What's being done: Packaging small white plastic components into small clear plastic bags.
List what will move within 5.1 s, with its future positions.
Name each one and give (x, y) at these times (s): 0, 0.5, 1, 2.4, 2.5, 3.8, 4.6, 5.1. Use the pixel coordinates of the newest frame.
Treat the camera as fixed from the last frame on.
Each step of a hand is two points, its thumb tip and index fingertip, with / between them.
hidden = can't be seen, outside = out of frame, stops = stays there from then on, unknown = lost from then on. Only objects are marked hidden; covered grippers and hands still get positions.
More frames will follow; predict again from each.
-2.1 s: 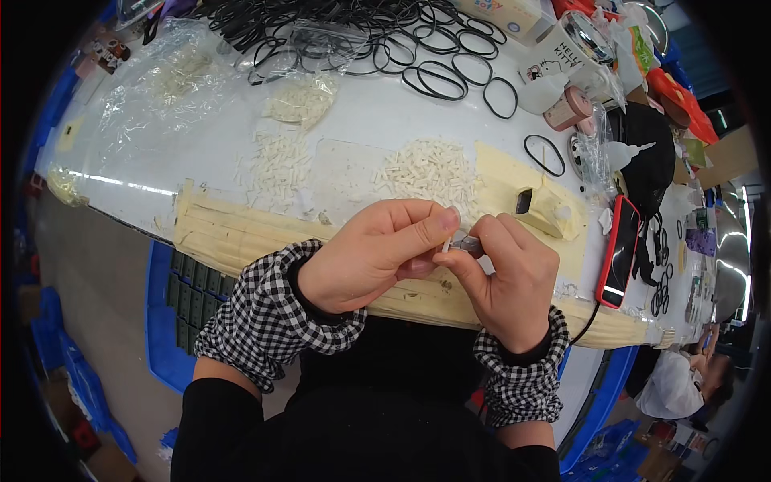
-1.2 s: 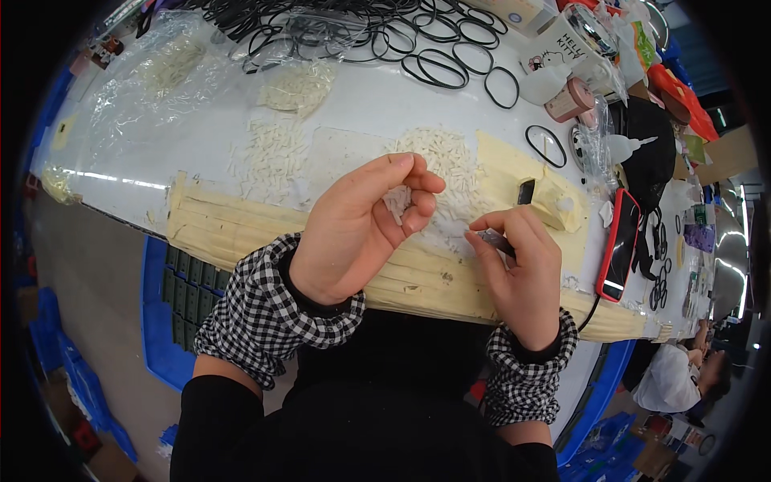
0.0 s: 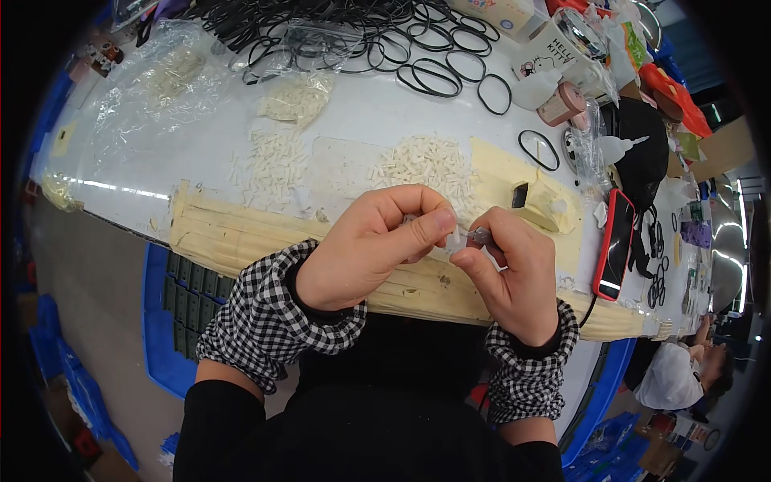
small metal blade: (479, 237) (472, 244) (471, 247) (501, 250) (493, 249) (469, 234) (511, 237) (497, 236)
small white plastic piece: (457, 235) (456, 243) (454, 245) (464, 222) (462, 217) (449, 232) hidden hidden
left hand: (447, 216)/(448, 236) (448, 223)/(446, 242) (447, 224)/(444, 241) (452, 217)/(468, 235) (446, 214)/(460, 236) (442, 207)/(443, 234) (409, 173)/(424, 195) (442, 202)/(447, 209)
right hand: (441, 258)/(479, 245) (441, 264)/(477, 253) (439, 264)/(475, 256) (471, 227)/(482, 222) (468, 225)/(476, 220) (432, 244)/(471, 240) (490, 230)/(502, 226) (475, 234)/(484, 224)

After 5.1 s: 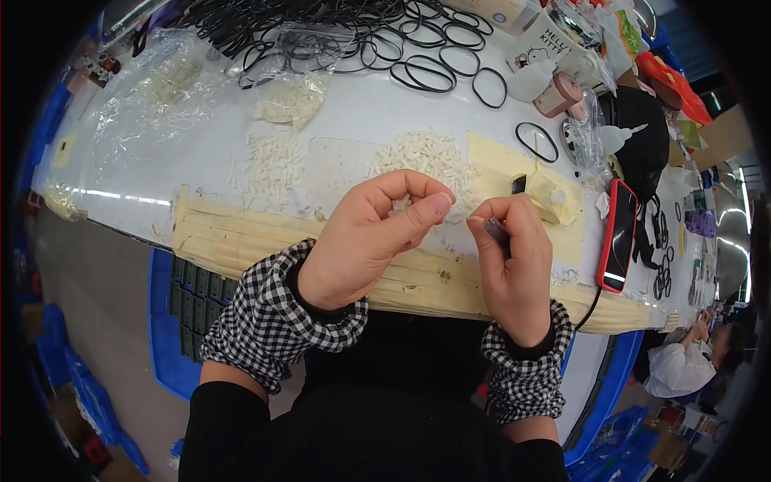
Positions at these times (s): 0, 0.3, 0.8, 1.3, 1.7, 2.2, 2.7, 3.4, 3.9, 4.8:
small metal blade: (496, 231) (494, 244) (471, 237) (468, 243) (466, 243) (472, 225) (495, 230) (471, 233) (469, 241) (467, 216)
small white plastic piece: hidden (456, 216) (451, 239) (449, 241) (448, 243) hidden hidden hidden hidden hidden
small white plastic piece: hidden hidden hidden hidden hidden hidden (457, 218) (452, 237) (451, 240) hidden
left hand: (438, 199)/(443, 206) (447, 212)/(448, 222) (445, 216)/(448, 243) (447, 216)/(443, 244) (444, 216)/(447, 243) (388, 166)/(408, 174) (445, 211)/(451, 215) (443, 212)/(444, 238) (445, 217)/(443, 242) (390, 168)/(410, 176)
right hand: (474, 230)/(483, 220) (451, 235)/(465, 228) (436, 250)/(476, 246) (435, 256)/(471, 252) (435, 258)/(471, 251) (466, 229)/(471, 220) (455, 225)/(472, 220) (436, 249)/(473, 240) (438, 257)/(470, 249) (463, 222)/(470, 212)

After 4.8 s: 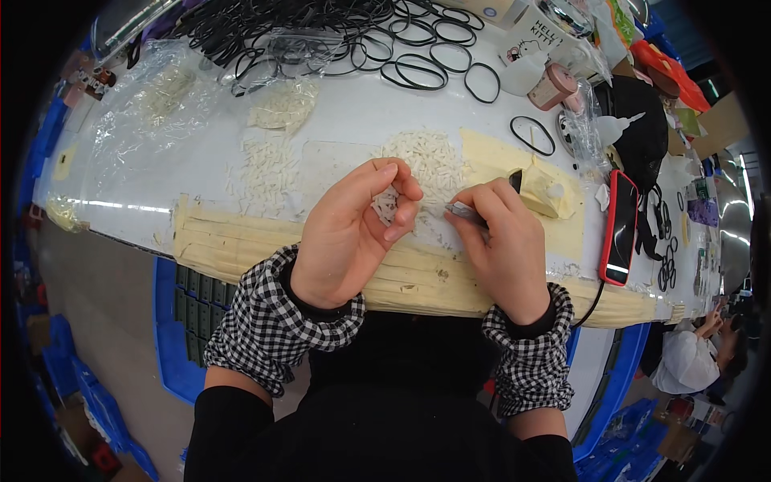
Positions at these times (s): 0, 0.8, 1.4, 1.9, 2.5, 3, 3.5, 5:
small metal blade: (465, 212) (473, 206) (476, 223) (467, 235) (463, 214) (434, 209) (497, 219) (459, 220)
handful of small white plastic pieces: (384, 205) (389, 196) hidden hidden (379, 199) (368, 194) (390, 203) (394, 208)
small white plastic piece: hidden hidden hidden hidden hidden hidden (445, 200) (436, 220)
left hand: (383, 168)/(404, 174) (423, 186)/(435, 185) (432, 207)/(442, 230) (440, 213)/(440, 238) (368, 167)/(388, 176) (361, 159)/(379, 166) (424, 192)/(434, 197) (423, 198)/(428, 214)
right hand: (461, 218)/(467, 209) (463, 212)/(474, 202) (437, 251)/(470, 228) (436, 251)/(469, 242) (451, 220)/(464, 212) (437, 219)/(443, 204) (455, 217)/(462, 207) (424, 232)/(468, 232)

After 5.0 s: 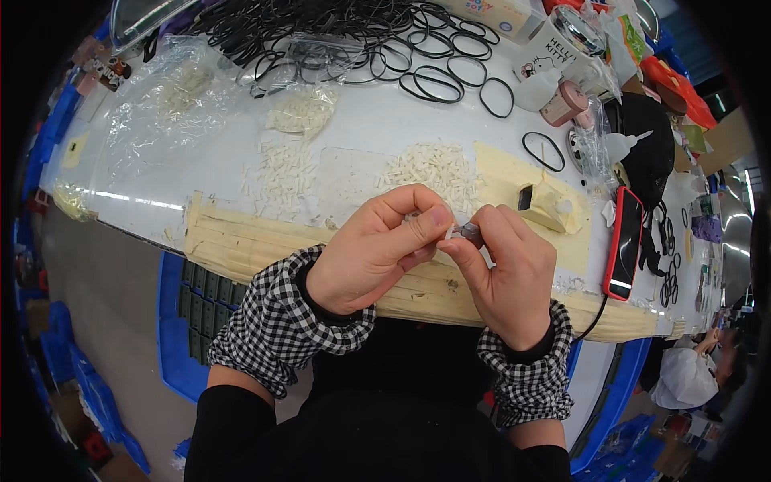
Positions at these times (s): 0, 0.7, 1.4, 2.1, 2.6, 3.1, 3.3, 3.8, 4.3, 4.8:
small metal blade: (471, 233) (467, 236) (469, 217) (500, 228) (508, 257) (490, 283) (485, 226) (474, 233) (474, 233) (496, 223)
handful of small white plastic pieces: (410, 218) (403, 219) (397, 219) (415, 233) hidden hidden hidden hidden hidden hidden
small white plastic piece: hidden hidden hidden hidden hidden (455, 222) (450, 223) (453, 232) (453, 234) (433, 201)
left hand: (437, 210)/(442, 226) (432, 203)/(437, 226) (407, 176)/(423, 184) (457, 233)/(463, 240) (445, 217)/(462, 231) (437, 208)/(451, 224) (436, 205)/(444, 226) (440, 216)/(445, 229) (442, 220)/(444, 233) (419, 189)/(430, 204)
right hand: (437, 243)/(478, 244) (439, 247)/(477, 244) (462, 222)/(471, 214) (469, 223)/(478, 215) (465, 232)/(465, 210) (455, 240)/(473, 222) (445, 244)/(480, 226) (444, 244)/(482, 244) (445, 244)/(485, 246) (464, 233)/(490, 232)

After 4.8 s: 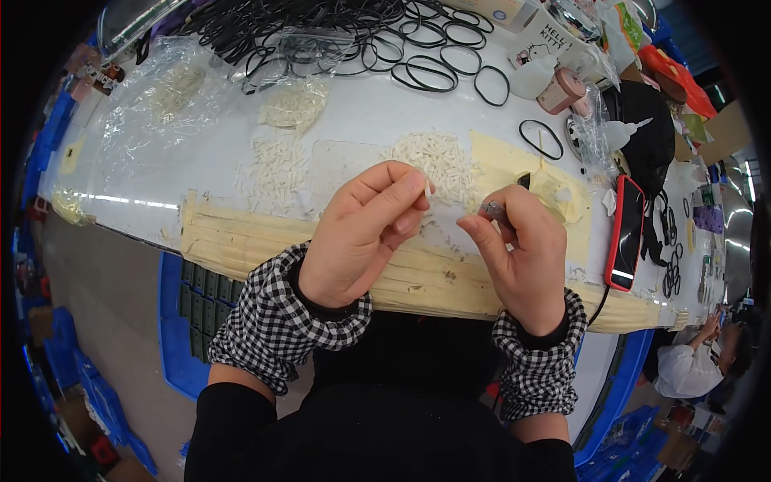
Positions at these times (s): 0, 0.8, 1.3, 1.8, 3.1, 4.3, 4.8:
small metal blade: (493, 212) (495, 231) (522, 237) (468, 214) (442, 211) (467, 218) (463, 217)
handful of small white plastic pieces: hidden (399, 206) hidden hidden (367, 199) hidden hidden
left hand: (412, 179)/(424, 195) (438, 201)/(445, 203) (440, 208)/(451, 236) (431, 191)/(440, 214) (355, 159)/(369, 171) (425, 188)/(435, 209) (428, 194)/(436, 211)
right hand: (460, 223)/(487, 222) (471, 226)/(474, 211) (449, 232)/(475, 206) (431, 229)/(474, 221) (436, 218)/(446, 209) (430, 230)/(474, 226) (431, 229)/(474, 230)

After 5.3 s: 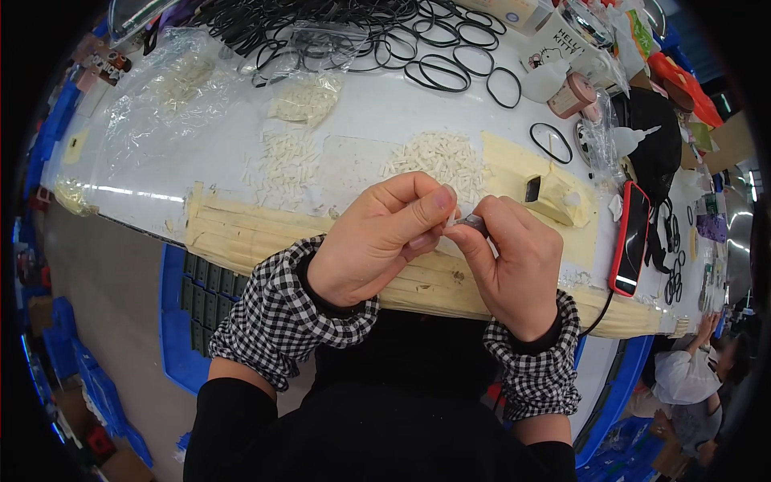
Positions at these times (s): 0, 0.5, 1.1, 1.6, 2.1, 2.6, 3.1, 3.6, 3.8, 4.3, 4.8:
small metal blade: (472, 222) (454, 212) (501, 222) (492, 220) (471, 215) (470, 221) (447, 203) (502, 219) (495, 259) (490, 218) (481, 223)
small white plastic piece: hidden hidden (460, 196) (448, 204) (448, 218) (449, 219) hidden hidden hidden hidden hidden
small white plastic piece: hidden hidden hidden hidden hidden hidden hidden (471, 192) (466, 201) (460, 215) (460, 226)
left hand: (439, 190)/(445, 211) (380, 154)/(399, 156) (445, 190)/(461, 214) (438, 182)/(450, 202) (441, 192)/(450, 204) (438, 185)/(442, 209) (380, 154)/(398, 158) (437, 178)/(450, 193) (450, 194)/(457, 208) (448, 197)/(455, 213) (451, 203)/(454, 220)
right hand: (442, 231)/(483, 233) (452, 218)/(456, 206) (466, 209)/(473, 195) (453, 219)/(472, 209) (441, 225)/(481, 228) (441, 232)/(480, 236) (445, 213)/(453, 202) (485, 207)/(495, 197) (476, 215)/(481, 208) (449, 236)/(487, 222) (444, 240)/(485, 238)

